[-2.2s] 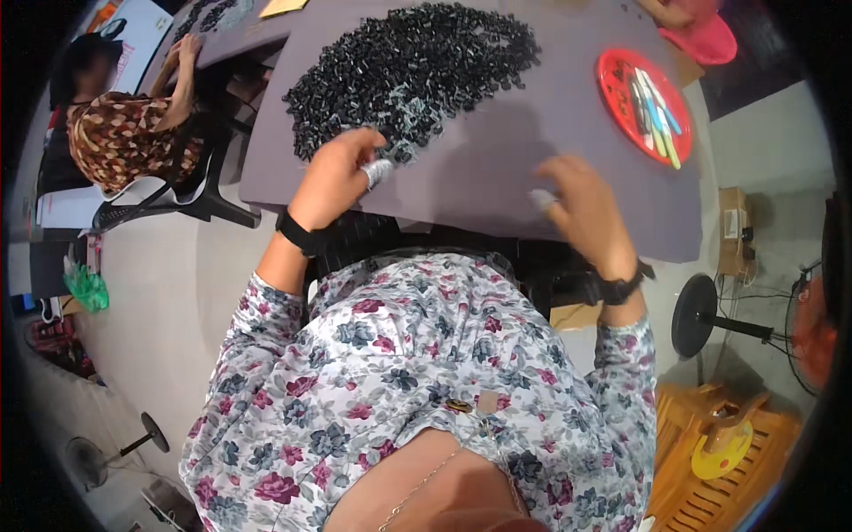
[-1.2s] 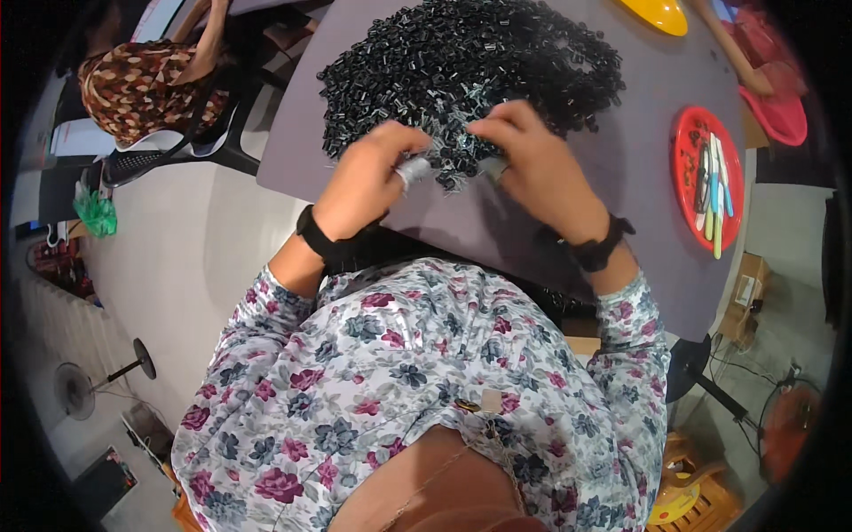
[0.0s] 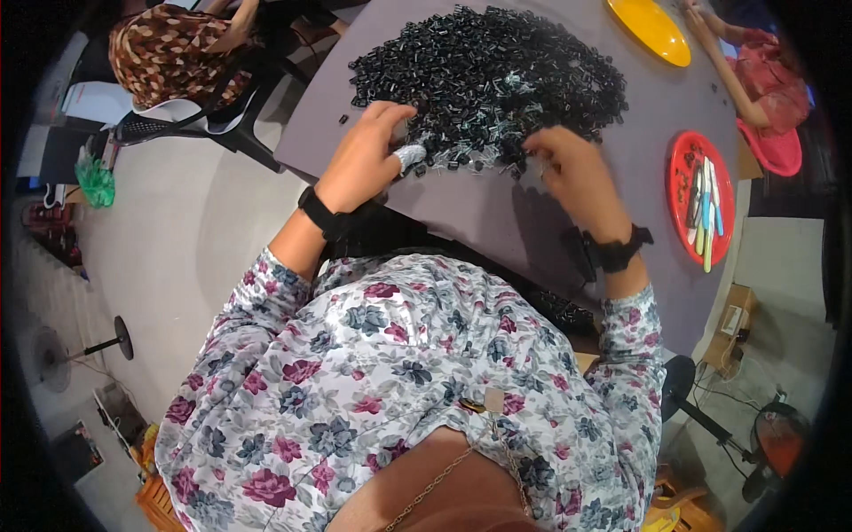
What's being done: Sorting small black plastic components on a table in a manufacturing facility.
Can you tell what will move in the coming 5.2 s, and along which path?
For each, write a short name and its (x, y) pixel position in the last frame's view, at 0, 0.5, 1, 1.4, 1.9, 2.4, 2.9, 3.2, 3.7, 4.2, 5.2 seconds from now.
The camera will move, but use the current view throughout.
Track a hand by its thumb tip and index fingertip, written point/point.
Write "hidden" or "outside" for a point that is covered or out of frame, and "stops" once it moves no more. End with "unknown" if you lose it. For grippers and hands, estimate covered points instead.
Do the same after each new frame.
small black plastic buckle: (343, 118) (343, 118) (343, 118) (354, 112) (363, 133) hidden hidden hidden (436, 189) (463, 193) (437, 210)
left hand: (406, 151)/(413, 114) (380, 167)/(389, 148) (408, 176)/(405, 153) (352, 118)/(350, 92) (354, 140)/(355, 123) (393, 143)/(395, 128) (356, 149)/(364, 133) (368, 157)/(369, 151) (422, 191)/(437, 179) (448, 195)/(462, 186) (430, 210)/(441, 203)
right hand: (547, 169)/(530, 145) (514, 192)/(501, 178) (536, 211)/(523, 194) (536, 206)/(524, 186) (523, 216)/(512, 196) (521, 224)/(510, 200) (558, 229)/(549, 202) (530, 187)/(518, 173) (518, 176)/(510, 166) (494, 206)/(477, 181) (493, 205)/(481, 184)

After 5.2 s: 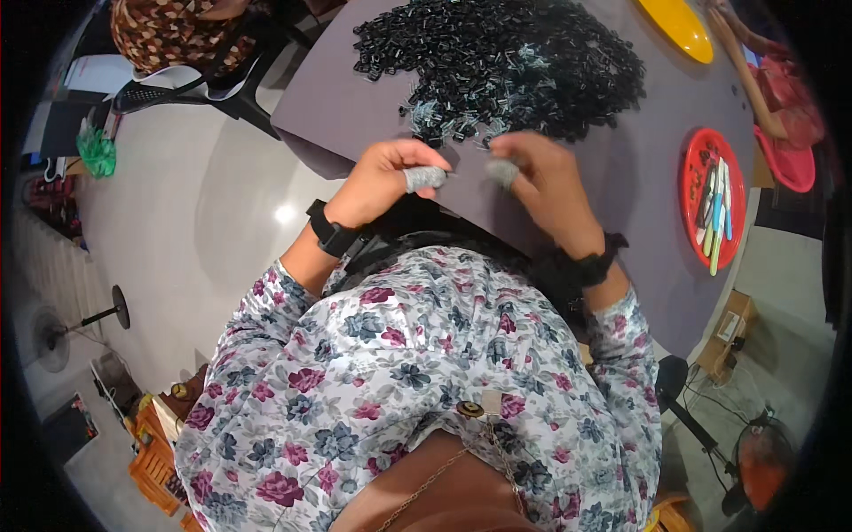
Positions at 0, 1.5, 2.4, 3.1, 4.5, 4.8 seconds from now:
small black plastic buckle: (446, 173) (459, 144) (472, 159) (467, 163) (480, 163) (479, 188)
small black plastic buckle: hidden (488, 140) (486, 163) (479, 158) hidden hidden
left hand: (433, 175)/(445, 168) (439, 146)/(452, 136) (446, 165)/(469, 150) (440, 170)/(465, 158) (466, 165)/(475, 152) (467, 184)/(482, 151)
right hand: (499, 175)/(489, 152) (505, 149)/(484, 131) (497, 178)/(483, 152) (494, 174)/(480, 149) (501, 173)/(488, 158) (498, 195)/(472, 167)

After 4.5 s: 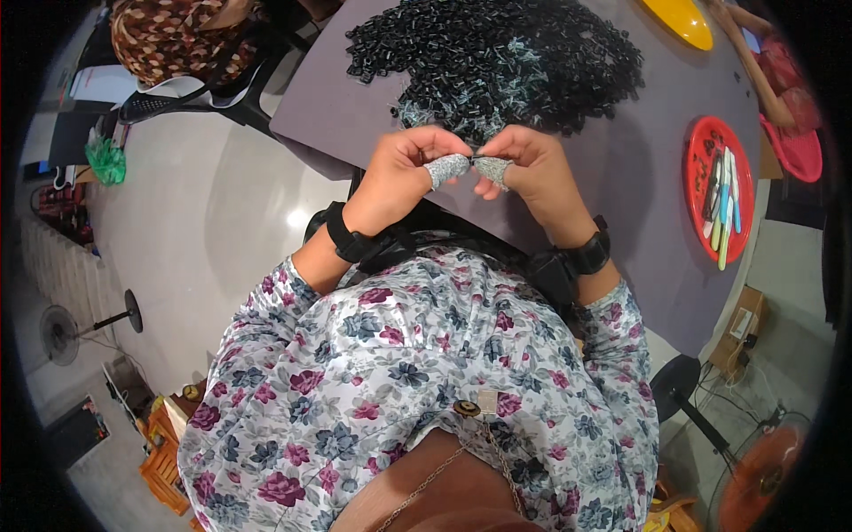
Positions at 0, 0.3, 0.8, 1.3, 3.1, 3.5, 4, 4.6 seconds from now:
small black plastic buckle: (471, 160) (472, 184) (475, 199) hidden hidden hidden hidden hidden
small black plastic buckle: hidden hidden hidden hidden hidden hidden (493, 148) (473, 143)
left hand: (458, 163)/(466, 150) (460, 181)/(474, 147) (465, 191)/(481, 159) (458, 214)/(490, 178) (478, 156)/(509, 141) (476, 152)/(501, 138) (473, 155)/(496, 138) (456, 100)/(468, 96)
right hand: (493, 169)/(480, 155) (492, 191)/(463, 165) (486, 211)/(467, 182) (481, 232)/(472, 205) (555, 152)/(542, 132) (551, 159)/(541, 143) (534, 157)/(533, 144) (479, 121)/(469, 95)

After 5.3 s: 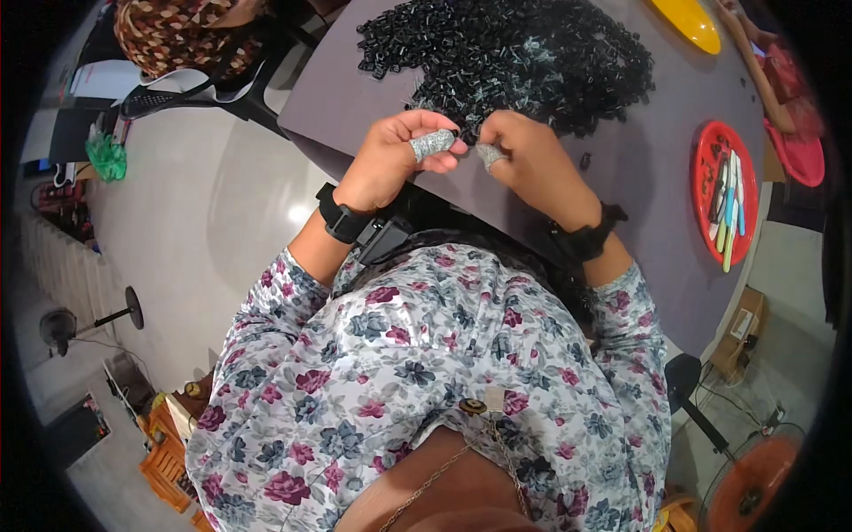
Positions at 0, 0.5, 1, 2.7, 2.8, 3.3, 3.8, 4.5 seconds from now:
small black plastic buckle: (457, 134) (478, 149) (479, 155) (424, 131) (431, 130) (445, 130) (479, 132) (477, 149)
left hand: (439, 136)/(454, 128) (463, 150)/(478, 141) (462, 160)/(479, 147) (405, 130)/(414, 123) (414, 128)/(424, 123) (433, 130)/(440, 125) (460, 134)/(470, 126) (458, 145)/(471, 136)
right hand: (491, 157)/(491, 147) (504, 159)/(491, 134) (501, 166)/(488, 140) (486, 141)/(465, 127) (478, 143)/(467, 136) (493, 147)/(489, 135) (513, 142)/(493, 121) (497, 161)/(480, 144)

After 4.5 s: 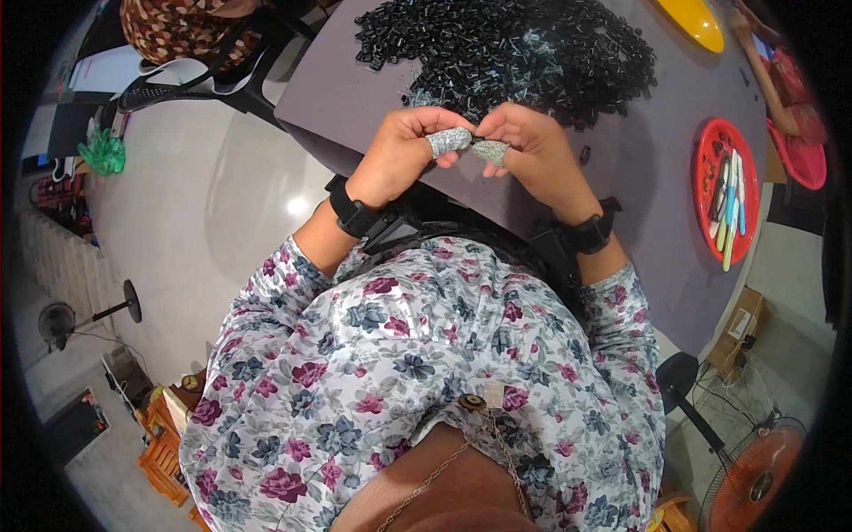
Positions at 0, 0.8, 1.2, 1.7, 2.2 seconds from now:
small black plastic buckle: (475, 140) (478, 155) (480, 163) hidden hidden
left hand: (456, 135)/(470, 126) (459, 148)/(474, 121) (453, 159)/(475, 124) (459, 181)/(486, 148) (463, 179)/(487, 139)
right hand: (496, 152)/(478, 135) (484, 169)/(463, 149) (481, 173)/(474, 150) (479, 194)/(479, 175) (470, 197)/(466, 166)

